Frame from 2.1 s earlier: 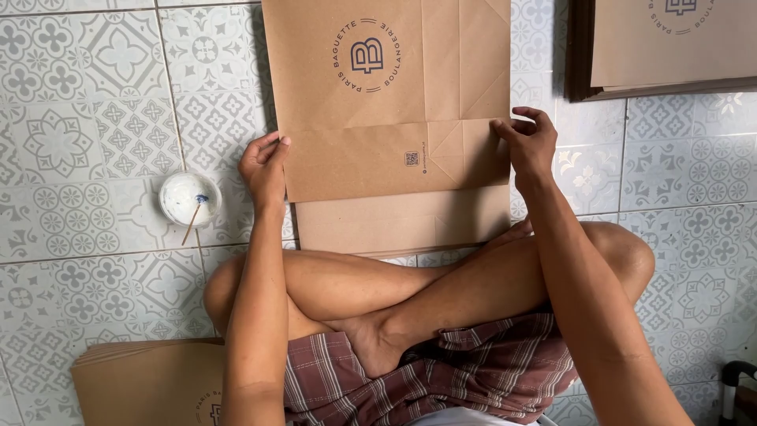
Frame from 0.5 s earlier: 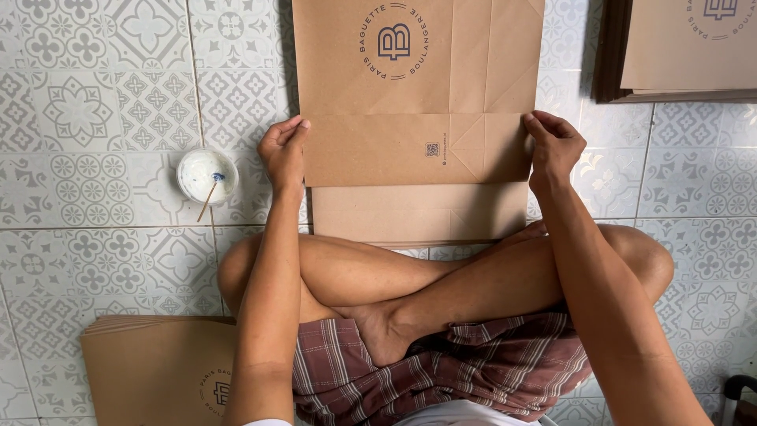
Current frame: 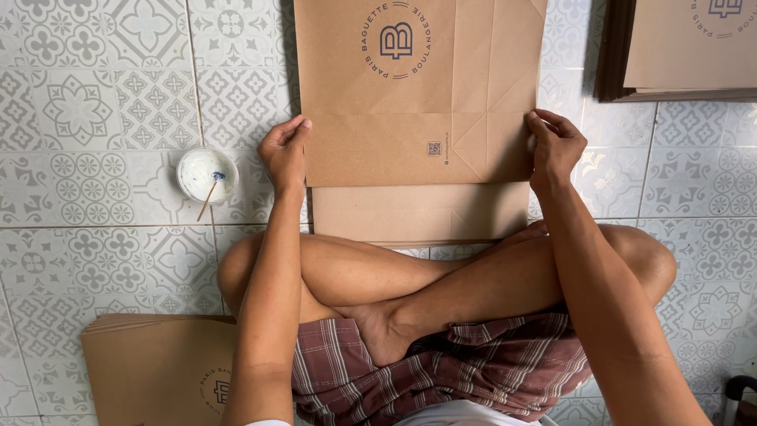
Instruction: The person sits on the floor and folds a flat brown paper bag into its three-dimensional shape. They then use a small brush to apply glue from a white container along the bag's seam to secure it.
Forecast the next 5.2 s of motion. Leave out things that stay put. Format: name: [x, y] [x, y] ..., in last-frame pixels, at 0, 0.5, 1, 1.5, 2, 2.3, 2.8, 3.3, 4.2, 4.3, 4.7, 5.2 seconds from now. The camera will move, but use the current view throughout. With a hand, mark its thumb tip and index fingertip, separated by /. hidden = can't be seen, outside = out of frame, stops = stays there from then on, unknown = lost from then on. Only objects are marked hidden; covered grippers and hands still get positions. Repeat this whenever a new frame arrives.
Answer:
left hand: [310, 121]/[301, 115] [311, 120]/[301, 115] [311, 120]/[303, 115] [311, 122]/[304, 117] [311, 122]/[304, 117] [311, 123]/[304, 117] [409, 157]/[412, 135] [453, 168]/[434, 115] [333, 143]/[319, 113] [319, 134]/[289, 109] [379, 152]/[376, 123] [312, 126]/[305, 117]
right hand: [528, 115]/[535, 113] [531, 112]/[537, 110] [530, 110]/[541, 102] [431, 176]/[434, 138] [431, 174]/[434, 135] [431, 173]/[433, 134] [430, 168]/[435, 129] [438, 164]/[441, 128] [436, 162]/[444, 128] [436, 162]/[444, 128] [436, 162]/[445, 128] [446, 155]/[456, 128]

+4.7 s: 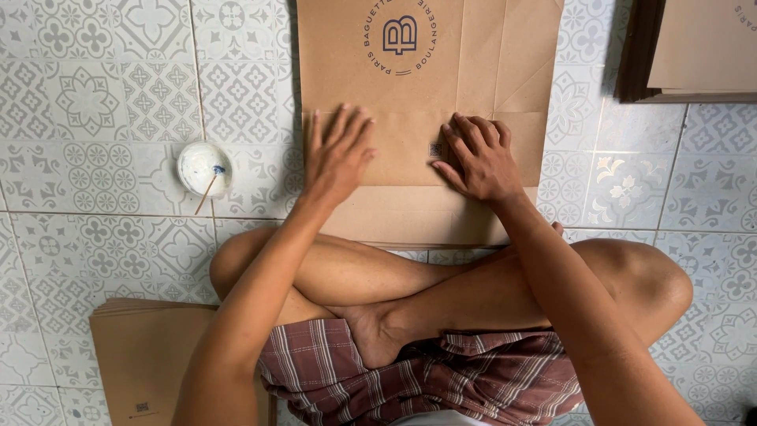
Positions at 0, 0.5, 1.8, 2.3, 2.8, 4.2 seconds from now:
left hand: [376, 150]/[373, 120] [311, 121]/[304, 111] [313, 112]/[302, 107] [311, 112]/[303, 108] stops
right hand: [433, 162]/[444, 127] [445, 155]/[456, 127] [549, 112]/[551, 114] [324, 146]/[326, 104] [346, 127]/[342, 111] [491, 135]/[490, 113]

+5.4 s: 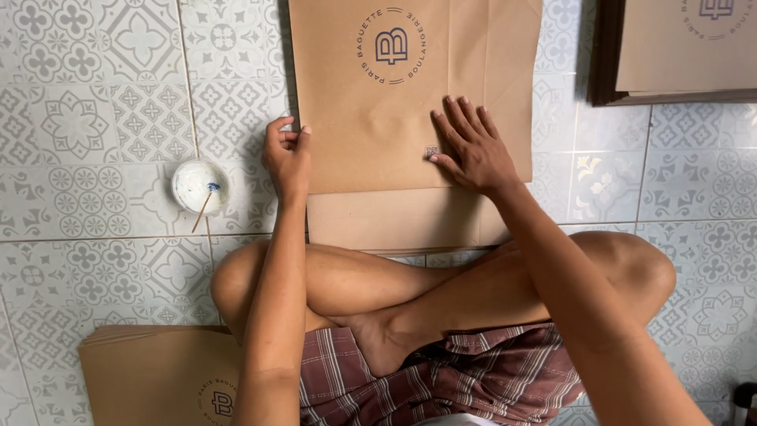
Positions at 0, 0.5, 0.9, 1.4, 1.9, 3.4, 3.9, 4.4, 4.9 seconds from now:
left hand: [306, 130]/[293, 120] [275, 126]/[267, 117] [423, 161]/[403, 122] [329, 146]/[316, 122] [337, 151]/[329, 120] [399, 173]/[406, 138] [317, 134]/[311, 103] [362, 155]/[361, 122] [338, 131]/[325, 93]
right hand: [429, 158]/[433, 111] [430, 156]/[434, 110] [429, 156]/[434, 109] [429, 156]/[435, 111] [430, 155]/[436, 111] [445, 143]/[444, 107] stops

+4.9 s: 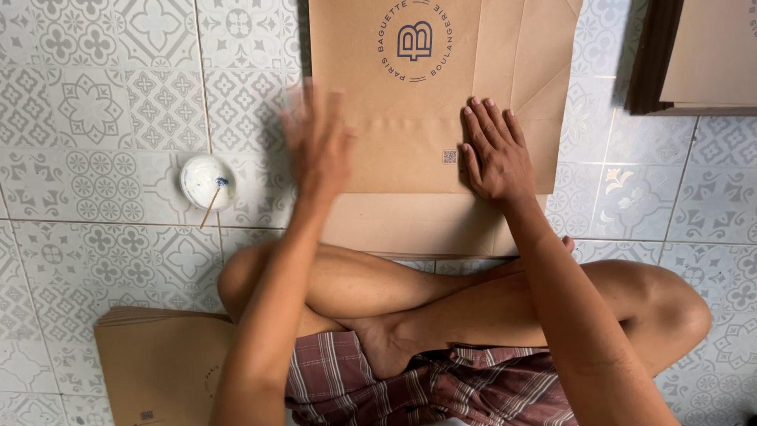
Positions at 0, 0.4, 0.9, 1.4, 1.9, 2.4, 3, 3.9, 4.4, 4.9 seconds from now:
brown paper bag with logo: [438, 79] [437, 81] [437, 78] [436, 77] [415, 111] [262, 256] [192, 359] [231, 349] [219, 363] [188, 331]
left hand: [350, 131]/[338, 91] [432, 149]/[430, 108] [350, 153]/[332, 110] [399, 219]/[394, 207] [407, 221]/[373, 200] outside/[93, 383] outside outside outside [112, 411]/[66, 415]
right hand: [461, 146]/[463, 108] [461, 148]/[465, 109] [514, 163]/[539, 111] [534, 190]/[572, 161] [473, 311]/[492, 282] [417, 326]/[394, 281] outside [213, 344]/[222, 304] [209, 361]/[216, 324] [174, 361]/[177, 326]

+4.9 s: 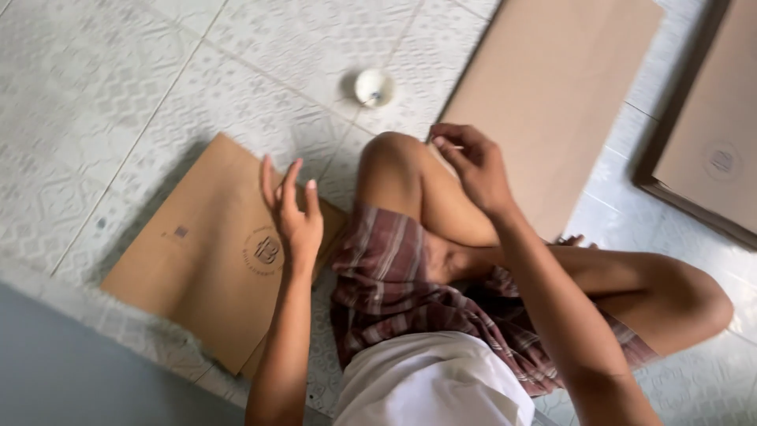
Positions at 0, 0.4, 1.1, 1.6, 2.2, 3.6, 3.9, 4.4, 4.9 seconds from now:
unfolded brown paper bag sheet: [544, 101] [544, 101] [532, 117] [533, 114] [535, 112] [567, 111] [529, 190] [505, 203] [518, 199]
left hand: [310, 183]/[301, 161] [596, 141]/[615, 131] [467, 140]/[439, 126] [460, 141]/[449, 129] [453, 130]/[449, 126] [495, 125]/[480, 96] [449, 221]/[449, 182] [477, 108]/[460, 85] [457, 118]/[447, 105]
right hand: [434, 140]/[432, 130] [641, 181]/[640, 181] [587, 189]/[601, 196] [595, 189]/[607, 185] [595, 191]/[601, 185] [647, 194]/[656, 183] [628, 294]/[632, 259] [604, 183]/[611, 185] [594, 175]/[598, 182]

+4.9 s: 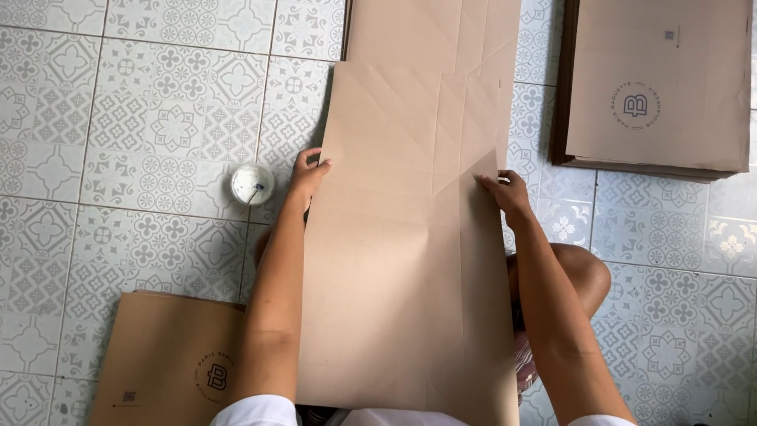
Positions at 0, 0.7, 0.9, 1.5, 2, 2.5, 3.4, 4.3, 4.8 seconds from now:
unfolded brown paper bag sheet: [414, 225] [411, 207] [405, 249] [404, 302] [396, 294] [396, 302] [384, 315] [395, 316] [404, 309]
left hand: [329, 162]/[318, 150] [309, 147]/[299, 134] [294, 172]/[282, 162] [277, 193]/[291, 197] [264, 211]/[282, 208] [324, 270]/[322, 216] [341, 226]/[336, 218] [379, 235]/[373, 226] [410, 231]/[409, 229]
right hand: [480, 173]/[494, 173] [532, 166]/[543, 160] [557, 185]/[565, 185] [515, 261]/[509, 213] [503, 239]/[496, 214] [535, 243]/[509, 223] [410, 237]/[406, 233] [399, 234]/[392, 227] [446, 234]/[442, 230]

